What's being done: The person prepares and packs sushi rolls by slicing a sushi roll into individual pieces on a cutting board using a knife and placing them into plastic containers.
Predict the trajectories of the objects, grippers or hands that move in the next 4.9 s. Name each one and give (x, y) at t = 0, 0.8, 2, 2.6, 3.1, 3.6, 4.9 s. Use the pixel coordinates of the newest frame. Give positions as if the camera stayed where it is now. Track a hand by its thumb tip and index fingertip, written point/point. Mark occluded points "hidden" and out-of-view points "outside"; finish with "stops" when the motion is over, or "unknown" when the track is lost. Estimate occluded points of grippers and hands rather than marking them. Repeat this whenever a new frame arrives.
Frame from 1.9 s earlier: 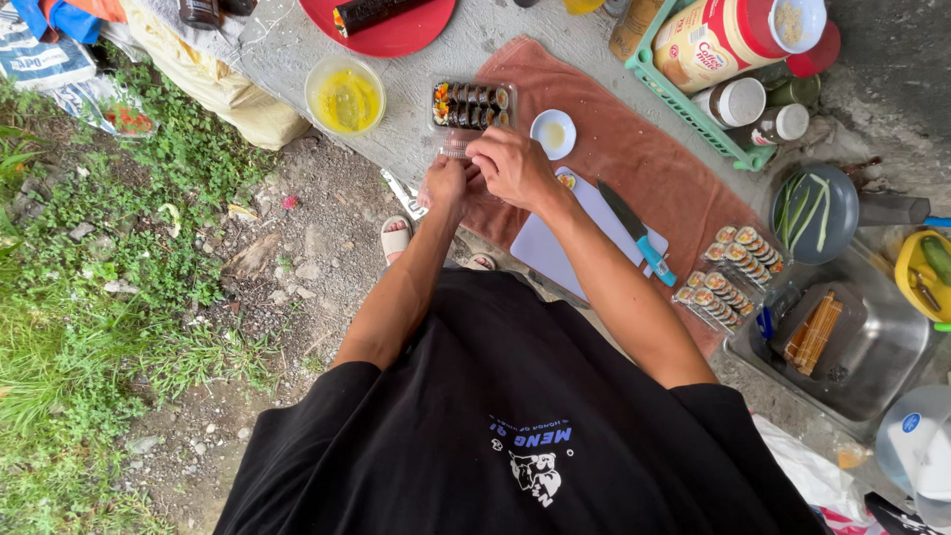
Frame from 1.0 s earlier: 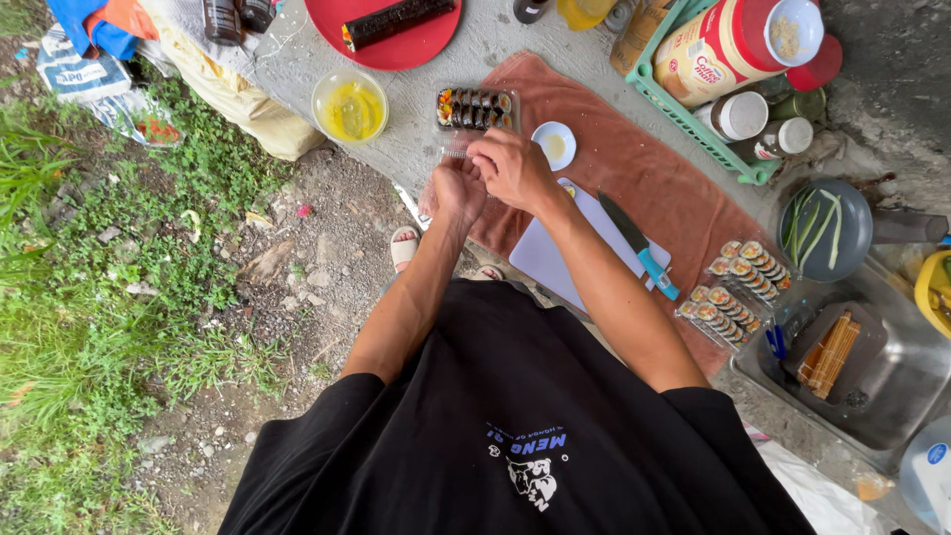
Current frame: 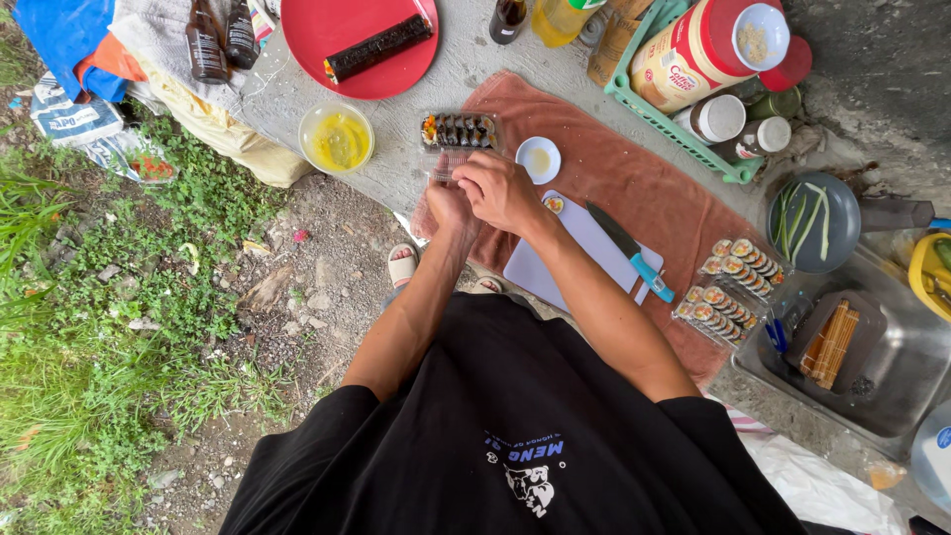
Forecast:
clear plastic clamshell container filled with sushi slices: (459, 132) (462, 128) (556, 207) (643, 312) (667, 316) (664, 307) (632, 297)
left hand: (440, 168)/(456, 154) (424, 157)/(454, 145) (498, 168)/(554, 166) (642, 257)/(641, 293) (686, 248)/(667, 262) (648, 284)/(641, 265) (614, 261)/(606, 261)
right hand: (464, 180)/(461, 177) (464, 187)/(457, 185) (615, 224)/(606, 212) (631, 333)/(623, 332) (636, 333)/(626, 330) (708, 316)/(691, 321) (665, 288)/(660, 291)

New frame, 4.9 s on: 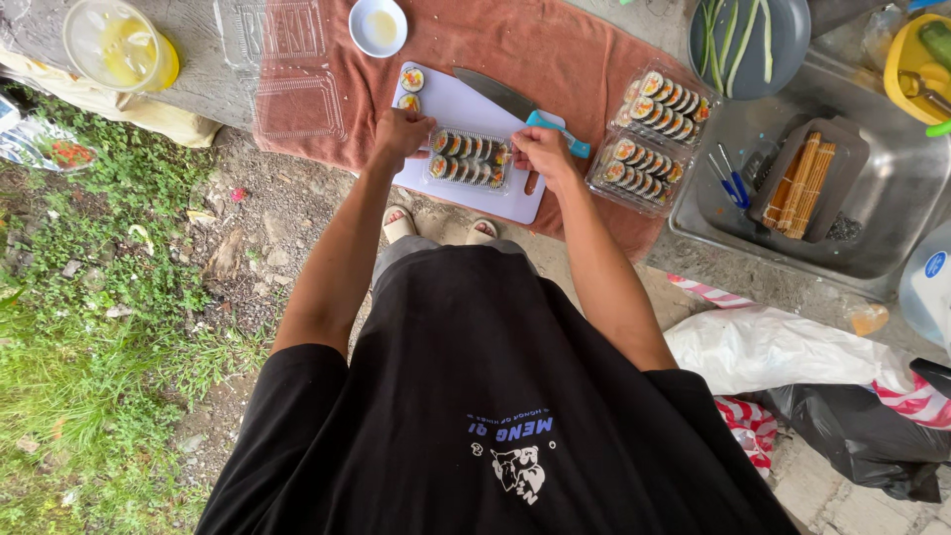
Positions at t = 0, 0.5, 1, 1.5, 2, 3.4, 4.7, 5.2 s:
left hand: (434, 122)/(432, 125) (431, 148)/(426, 147) (427, 169)/(424, 163) (422, 168)/(421, 163) (421, 168)/(419, 161) (422, 169)/(421, 164) (421, 118)/(421, 119) (415, 120)/(417, 123)
right hand: (514, 138)/(511, 144) (517, 174)/(512, 177) (508, 178)/(504, 180) (506, 178)/(502, 179) (498, 175)/(499, 182) (502, 174)/(500, 174) (506, 121)/(505, 124) (500, 170)/(500, 175)

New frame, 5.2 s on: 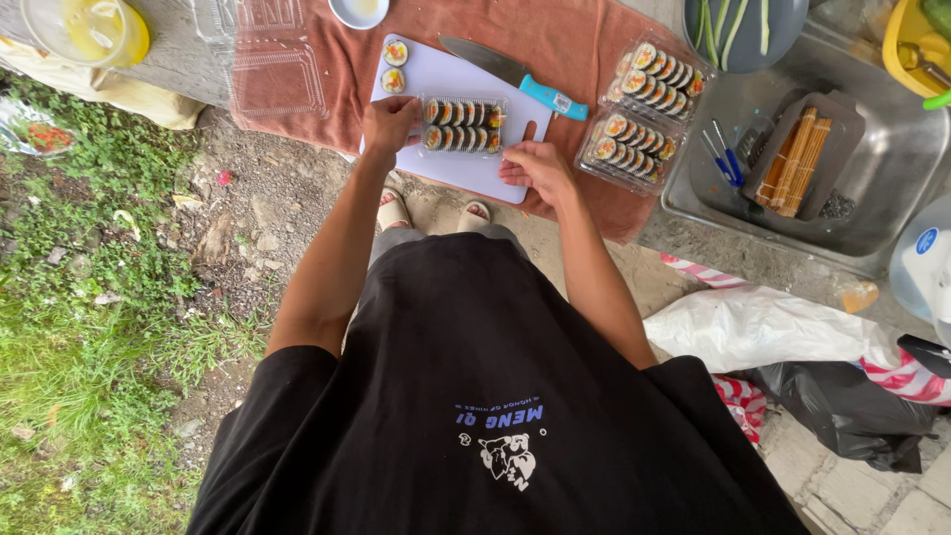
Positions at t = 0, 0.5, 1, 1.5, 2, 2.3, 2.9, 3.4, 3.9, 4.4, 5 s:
left hand: (417, 102)/(418, 105) (414, 119)/(418, 121) (414, 123)/(415, 123) (414, 121)/(415, 125) (416, 140)/(416, 136) (416, 160)/(418, 155) (418, 167)/(423, 170) (419, 157)/(425, 164) (423, 157)/(426, 165) (430, 96)/(426, 100) (433, 94)/(430, 100)
right hand: (505, 152)/(505, 157) (502, 150)/(500, 156) (501, 153)/(497, 158) (510, 160)/(503, 160) (509, 161)/(505, 161) (509, 159)/(503, 164) (507, 162)/(500, 169) (510, 161)/(505, 168) (510, 163)/(506, 171) (522, 105)/(518, 107) (520, 109)/(519, 114)

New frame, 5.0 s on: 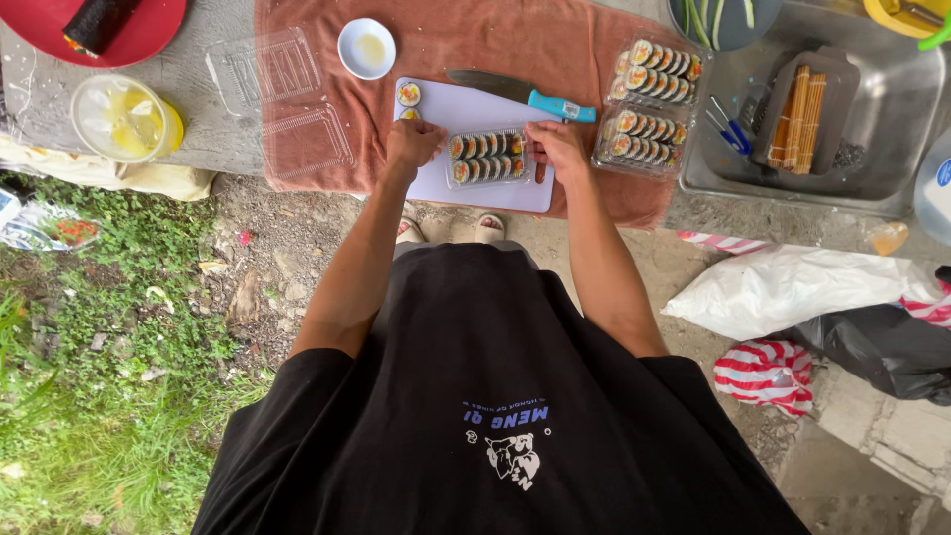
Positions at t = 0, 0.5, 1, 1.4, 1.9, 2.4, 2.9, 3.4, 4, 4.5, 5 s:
clear plastic clamshell container filled with sushi slices: (487, 158) (485, 147) (559, 119) (676, 54) (676, 57) (679, 51) (674, 54) (677, 54) (678, 53) (700, 37) (700, 37)
left hand: (444, 131)/(441, 137) (449, 137)/(443, 146) (538, 108)/(522, 112) (663, 35)/(645, 36) (664, 36)/(647, 40) (667, 34)/(654, 37) (660, 38)/(646, 36) (658, 38)/(638, 37) (511, 171)/(508, 168) (476, 205)/(471, 195) (471, 219)/(452, 175)
right hand: (527, 127)/(526, 132) (528, 126)/(525, 139) (607, 121)/(611, 123) (731, 54)/(729, 61) (735, 55)/(727, 63) (732, 56)/(726, 64) (728, 60)/(722, 67) (729, 62)/(724, 68) (737, 58)/(732, 58) (579, 134)/(558, 138) (464, 167)/(429, 182)

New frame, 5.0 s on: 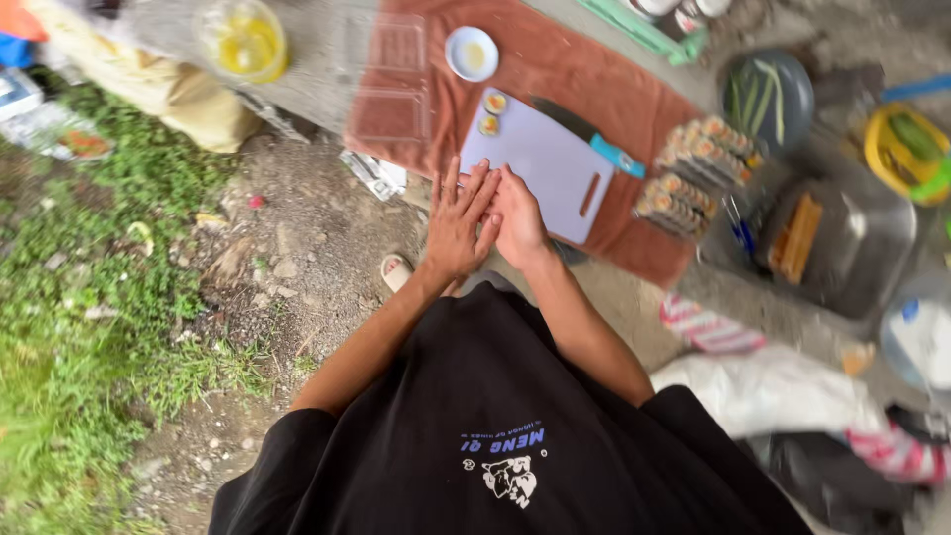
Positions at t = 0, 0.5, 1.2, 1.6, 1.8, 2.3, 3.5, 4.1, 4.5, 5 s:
long seaweed-wrapped sushi roll: hidden hidden outside outside outside (506, 134) (541, 198) (543, 199) (543, 194) (541, 185)
left hand: (497, 218)/(496, 172) (419, 172)/(458, 173) outside outside outside (492, 170)/(511, 156) (513, 200)/(538, 182) (499, 193)/(521, 168) (500, 189)/(517, 167) (509, 193)/(529, 169)
right hand: (507, 171)/(470, 174) (440, 200)/(431, 170) (471, 161)/(472, 157) (484, 182)/(484, 180) (483, 168)/(483, 164) (550, 152)/(537, 138) (581, 203)/(584, 201) (557, 234)/(574, 203) (559, 227)/(571, 203) (604, 180)/(610, 157)

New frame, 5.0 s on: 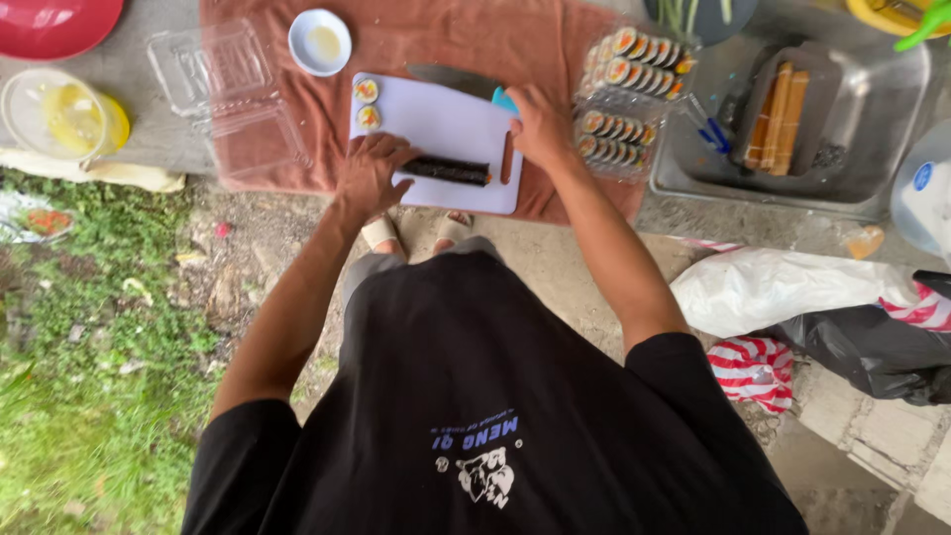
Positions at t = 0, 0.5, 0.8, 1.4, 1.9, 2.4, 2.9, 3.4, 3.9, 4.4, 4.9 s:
kitchen knife with blue handle: (487, 92) (506, 124) (510, 221) (467, 214) (463, 213) (463, 212) (465, 212) (464, 216) (468, 182) (472, 166) (471, 204)
left hand: (408, 187)/(415, 152) (429, 186)/(443, 158) (427, 185)/(441, 167) (460, 176)/(470, 158) (452, 171)/(458, 159) (457, 174)/(460, 160) (458, 169)/(462, 163) (460, 168)/(466, 162) (461, 172)/(468, 161) (466, 178)/(472, 166) (466, 189)/(495, 147)
right hand: (514, 123)/(509, 95) (509, 157)/(522, 144) (502, 245)/(514, 244) (462, 250)/(476, 243) (458, 255)/(474, 249) (457, 252)/(473, 246) (456, 251)/(476, 242) (456, 256)/(476, 242) (458, 227)/(478, 214) (456, 215)/(482, 197) (467, 244)/(488, 223)

